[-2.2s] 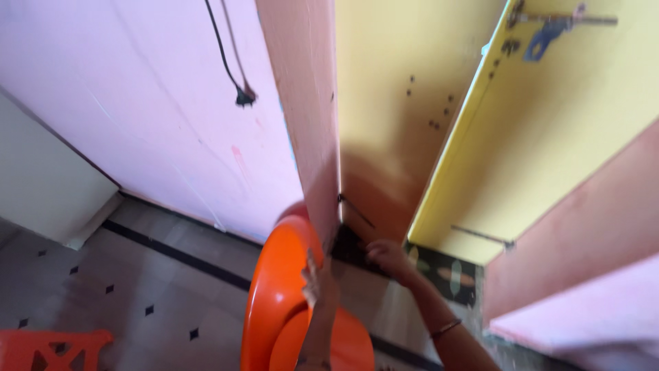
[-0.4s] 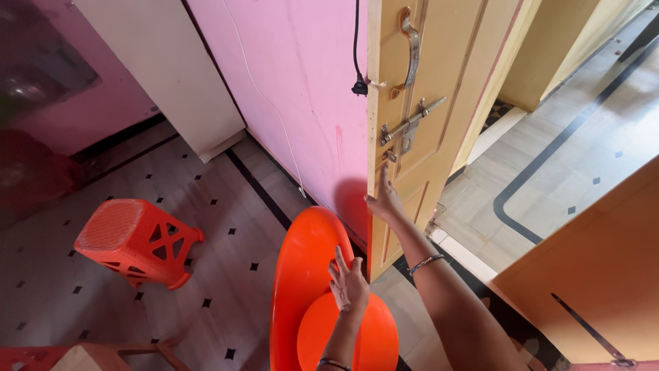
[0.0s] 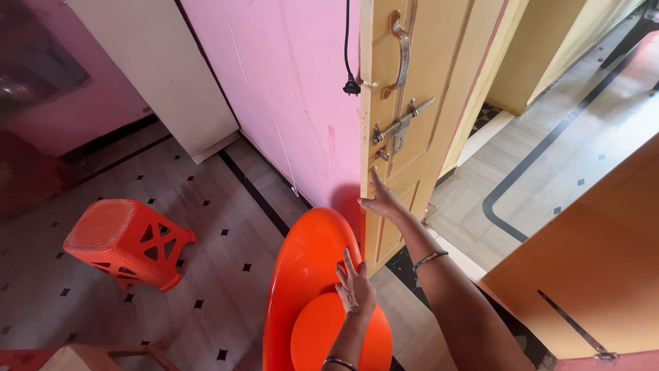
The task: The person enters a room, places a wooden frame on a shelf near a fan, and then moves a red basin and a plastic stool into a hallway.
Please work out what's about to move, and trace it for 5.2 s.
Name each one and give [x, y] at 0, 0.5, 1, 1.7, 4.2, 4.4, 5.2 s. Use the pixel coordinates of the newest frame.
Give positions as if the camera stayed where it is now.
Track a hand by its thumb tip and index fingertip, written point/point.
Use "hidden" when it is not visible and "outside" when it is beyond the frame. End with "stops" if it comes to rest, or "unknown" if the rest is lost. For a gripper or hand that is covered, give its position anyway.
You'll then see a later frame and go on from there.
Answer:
orange plastic tub chair (red basin): [321, 304] [324, 307] [324, 308] [337, 285] outside outside outside
yellow door leaf with handle and sliding bolt: [414, 129] [410, 129] [411, 131] [398, 231] stops
yellow panelled door leaf: [592, 258] [592, 258] [592, 258] [640, 223] outside stops
left hand: [361, 286]/[362, 263] [366, 303]/[369, 278] [372, 303]/[386, 266] [352, 264]/[351, 249] outside/[318, 370] outside outside
right hand: [358, 203]/[376, 166] [352, 200]/[374, 163] [360, 204]/[372, 165] outside unknown

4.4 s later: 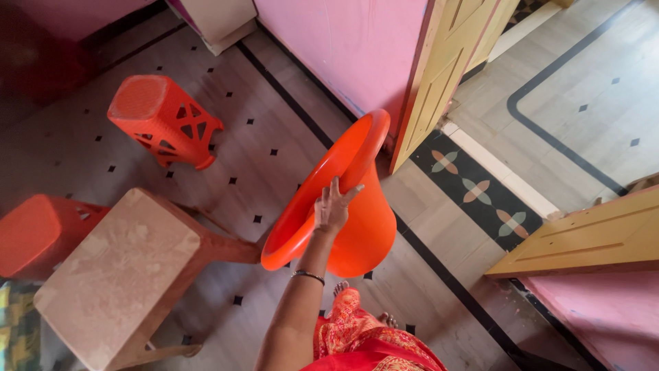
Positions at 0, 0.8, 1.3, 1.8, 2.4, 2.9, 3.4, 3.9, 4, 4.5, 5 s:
orange plastic tub chair (red basin): [332, 204] [323, 215] [305, 221] [333, 246] [372, 237] [364, 233] [367, 260] [363, 296] [361, 301] [342, 303] [316, 301]
left hand: [339, 200]/[361, 184] [300, 229]/[308, 214] [273, 239]/[277, 221] [299, 256]/[300, 236] [369, 255]/[364, 229] [375, 267]/[369, 238] [368, 295]/[364, 264] [352, 341]/[348, 309] [347, 347]/[344, 315] [324, 362]/[320, 319] [294, 365]/[297, 313]
right hand: [571, 178]/[602, 150] [375, 218]/[354, 199] [346, 238]/[334, 226] [368, 260]/[357, 245] [384, 217]/[423, 217] [379, 230]/[418, 224] [373, 259]/[412, 252] [352, 312]/[394, 306] [347, 318]/[388, 311] [320, 323]/[358, 318] [286, 331]/[319, 326]

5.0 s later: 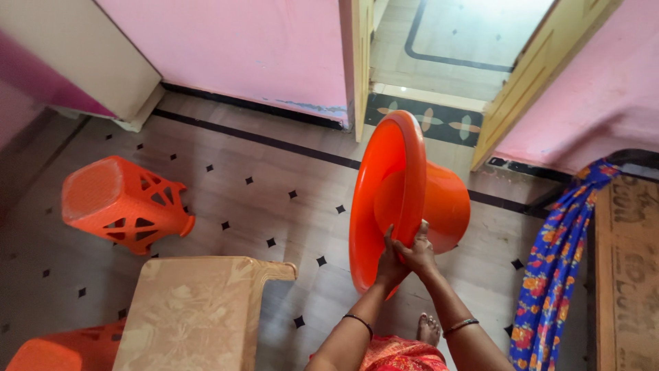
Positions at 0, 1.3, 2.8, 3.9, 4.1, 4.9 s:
orange plastic tub chair (red basin): [402, 201] [405, 176] [415, 79] [439, 35] [444, 27] [452, 6]
left hand: [417, 258]/[390, 227] [450, 225]/[423, 195] [453, 59]/[440, 58] [455, 34]/[432, 12] [455, 39]/[436, 21] outside
right hand: [395, 236]/[416, 217] [419, 168]/[440, 165] [432, 42]/[435, 52] [435, 21]/[439, 27] [440, 23]/[444, 27] outside

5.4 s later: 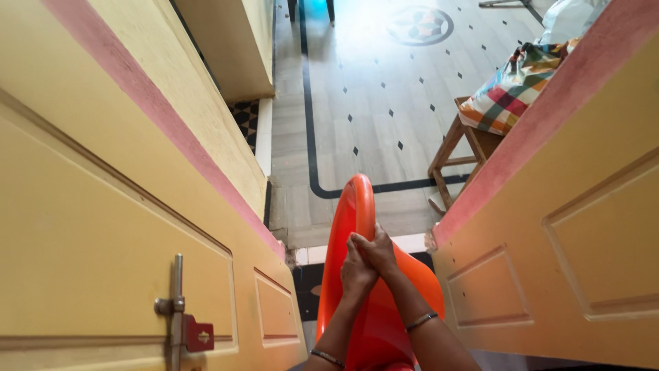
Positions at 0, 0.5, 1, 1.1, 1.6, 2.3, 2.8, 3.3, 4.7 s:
orange plastic tub chair (red basin): [376, 289] [373, 261] [377, 190] [376, 182] [366, 147] [365, 119] [366, 95] [344, 50] [339, 12]
left hand: [379, 255]/[347, 235] [380, 237]/[350, 217] [387, 200]/[357, 180] [392, 196]/[362, 176] [389, 145]/[370, 121] [381, 88]/[376, 72] [373, 69]/[370, 55] [346, 28]/[347, 11] [354, 4]/outside
right hand: [352, 234]/[363, 225] [357, 216]/[365, 215] [366, 185]/[374, 185] [369, 186]/[379, 189] [379, 127]/[385, 136] [386, 76]/[388, 84] [379, 62]/[378, 66] [357, 27]/[358, 35] [368, 29]/[380, 14]

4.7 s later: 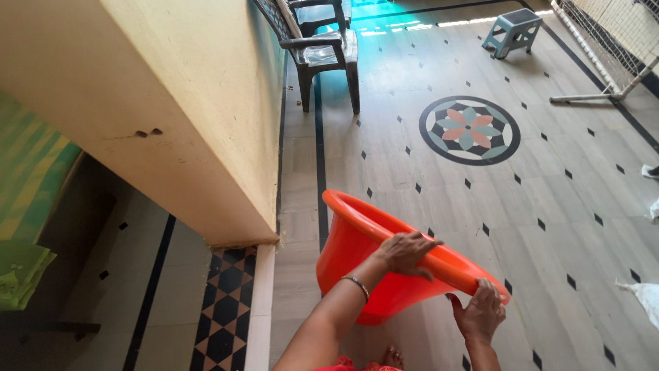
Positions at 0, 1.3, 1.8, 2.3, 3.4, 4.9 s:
orange plastic tub chair (red basin): [396, 263] [338, 132] [334, 92] [333, 87] [307, 87] [378, 114]
left hand: [434, 281]/[438, 241] [363, 133]/[352, 130] [356, 117]/[351, 112] [317, 111]/[304, 119] [271, 128]/[253, 123] [463, 314]/[470, 318]
right hand: [452, 297]/[478, 279] [325, 160]/[354, 145] [325, 148]/[355, 131] [337, 138]/[338, 119] [303, 134]/[308, 132] [471, 360]/[477, 360]

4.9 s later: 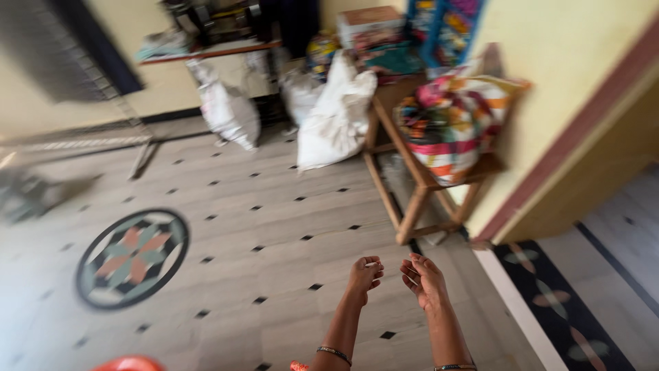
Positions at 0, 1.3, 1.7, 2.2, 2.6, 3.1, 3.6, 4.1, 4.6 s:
left hand: [380, 264]/[379, 259] outside outside outside outside outside outside outside outside
right hand: [415, 260]/[411, 255] outside outside outside outside outside outside outside outside

